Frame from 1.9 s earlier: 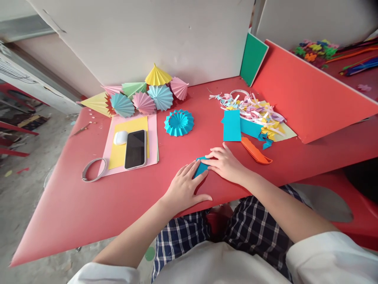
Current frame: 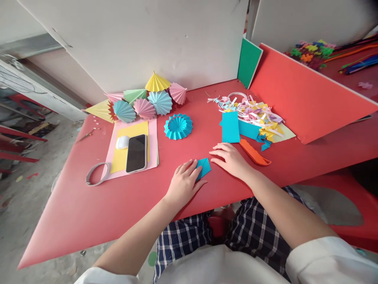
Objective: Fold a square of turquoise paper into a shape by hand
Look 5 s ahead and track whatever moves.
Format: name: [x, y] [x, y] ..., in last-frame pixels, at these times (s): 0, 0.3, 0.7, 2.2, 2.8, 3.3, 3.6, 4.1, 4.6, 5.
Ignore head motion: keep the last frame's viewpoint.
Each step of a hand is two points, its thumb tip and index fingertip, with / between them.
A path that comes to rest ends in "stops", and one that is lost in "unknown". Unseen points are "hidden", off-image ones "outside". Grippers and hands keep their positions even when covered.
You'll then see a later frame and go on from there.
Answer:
folded turquoise paper: [203, 167] [200, 162] [196, 134] [190, 147] [191, 147] [191, 150] [196, 141] [199, 141] [202, 147] [201, 145]
left hand: [205, 180]/[202, 168] [198, 170]/[199, 168] [188, 143]/[189, 140] [191, 149]/[192, 145] [192, 149]/[193, 147] [191, 152]/[194, 147] [195, 148]/[193, 146] [198, 150]/[189, 137] [201, 153]/[195, 139] [196, 149]/[191, 138]
right hand: [212, 158]/[208, 154] [216, 152]/[211, 150] [202, 140]/[204, 140] [201, 149]/[197, 148] [202, 148]/[197, 136] [202, 148]/[194, 144] [198, 147]/[197, 146] [199, 143]/[202, 147] [204, 139]/[203, 140] [201, 144]/[204, 135]

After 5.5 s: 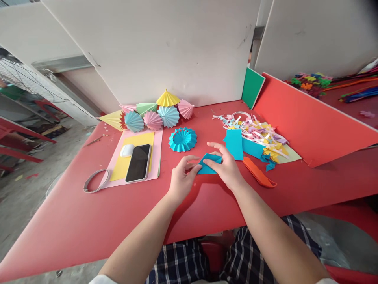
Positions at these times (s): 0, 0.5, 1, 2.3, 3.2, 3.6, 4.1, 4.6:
folded turquoise paper: [209, 164] [212, 166] [204, 157] [208, 160] [210, 158] [211, 178] stops
left hand: [200, 165]/[198, 160] [206, 172]/[207, 168] [200, 164]/[198, 161] [207, 171]/[204, 166] [198, 164]/[196, 156] [219, 205]/[210, 179] [223, 211]/[209, 180] [223, 217]/[209, 180]
right hand: [205, 160]/[208, 144] [208, 157]/[208, 142] [203, 160]/[208, 139] [206, 156]/[208, 164] [213, 153]/[218, 149] [209, 174]/[206, 173] [209, 181]/[204, 171] [209, 184]/[205, 170]

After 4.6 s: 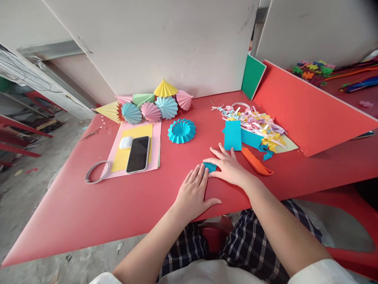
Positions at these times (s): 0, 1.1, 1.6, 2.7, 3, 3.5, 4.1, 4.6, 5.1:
folded turquoise paper: [209, 168] [206, 169] [205, 169] [210, 167] [209, 168] [210, 168] [205, 170] [202, 170] [202, 173]
left hand: [222, 203]/[208, 170] [204, 199]/[199, 177] [200, 200]/[197, 179] [217, 200]/[211, 169] [217, 203]/[211, 169] [217, 203]/[213, 170] [202, 181]/[204, 176] [197, 177]/[199, 176] [198, 178]/[198, 178]
right hand: [208, 173]/[204, 161] [208, 175]/[204, 159] [208, 175]/[204, 161] [209, 173]/[205, 160] [209, 184]/[208, 163] [218, 173]/[216, 161] [209, 179]/[208, 176] [209, 174]/[209, 177] [206, 179]/[205, 178]

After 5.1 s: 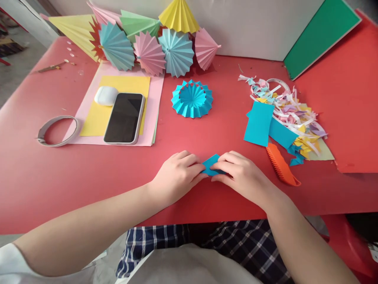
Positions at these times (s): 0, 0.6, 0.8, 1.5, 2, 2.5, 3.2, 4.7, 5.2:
left hand: [206, 172]/[204, 170] [205, 169]/[205, 170] [204, 168]/[204, 169] [205, 198]/[208, 175] [200, 197]/[201, 172] [201, 201]/[202, 171] [201, 206]/[199, 170] [222, 215]/[209, 175] [216, 203]/[206, 173]
right hand: [215, 174]/[212, 172] [215, 169]/[213, 173] [214, 169]/[211, 170] [214, 167]/[214, 171] stops

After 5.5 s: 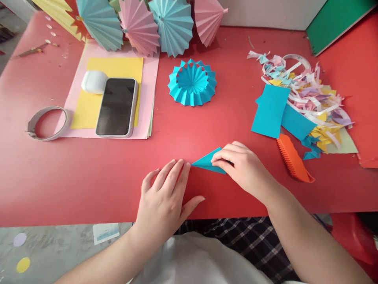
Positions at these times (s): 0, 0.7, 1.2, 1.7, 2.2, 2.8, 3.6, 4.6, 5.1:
folded turquoise paper: [210, 161] [215, 160] [215, 161] [217, 160] [219, 160] stops
left hand: [198, 195]/[190, 165] [224, 217]/[211, 168] [225, 214]/[210, 167] [229, 214]/[216, 166] [230, 221]/[220, 167] [232, 220]/[219, 166] [235, 220]/[222, 166] stops
right hand: [216, 160]/[214, 165] [224, 162]/[224, 164] [226, 160]/[227, 166] [224, 161]/[226, 165] [231, 162]/[230, 161] [227, 164]/[226, 162] [226, 159]/[229, 165] [232, 166]/[224, 164] [235, 163]/[226, 162]

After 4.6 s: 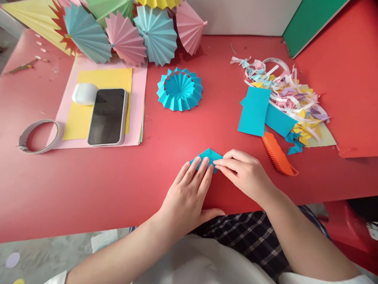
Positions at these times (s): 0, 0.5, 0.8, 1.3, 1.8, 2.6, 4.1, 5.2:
folded turquoise paper: [209, 159] [210, 159] [208, 159] [206, 161] [209, 161] [209, 161] [202, 146] [196, 122]
left hand: [226, 217]/[213, 167] [227, 217]/[211, 167] [226, 217]/[211, 167] [205, 209]/[195, 167] [216, 212]/[206, 164] [217, 213]/[210, 165] [191, 130]/[195, 129] [195, 137]/[195, 115]
right hand: [221, 166]/[214, 164] [223, 163]/[216, 163] [216, 163]/[211, 165] [215, 163]/[212, 163] [214, 164]/[211, 162] [219, 162]/[213, 160] [216, 148]/[216, 151] [211, 128]/[209, 125]

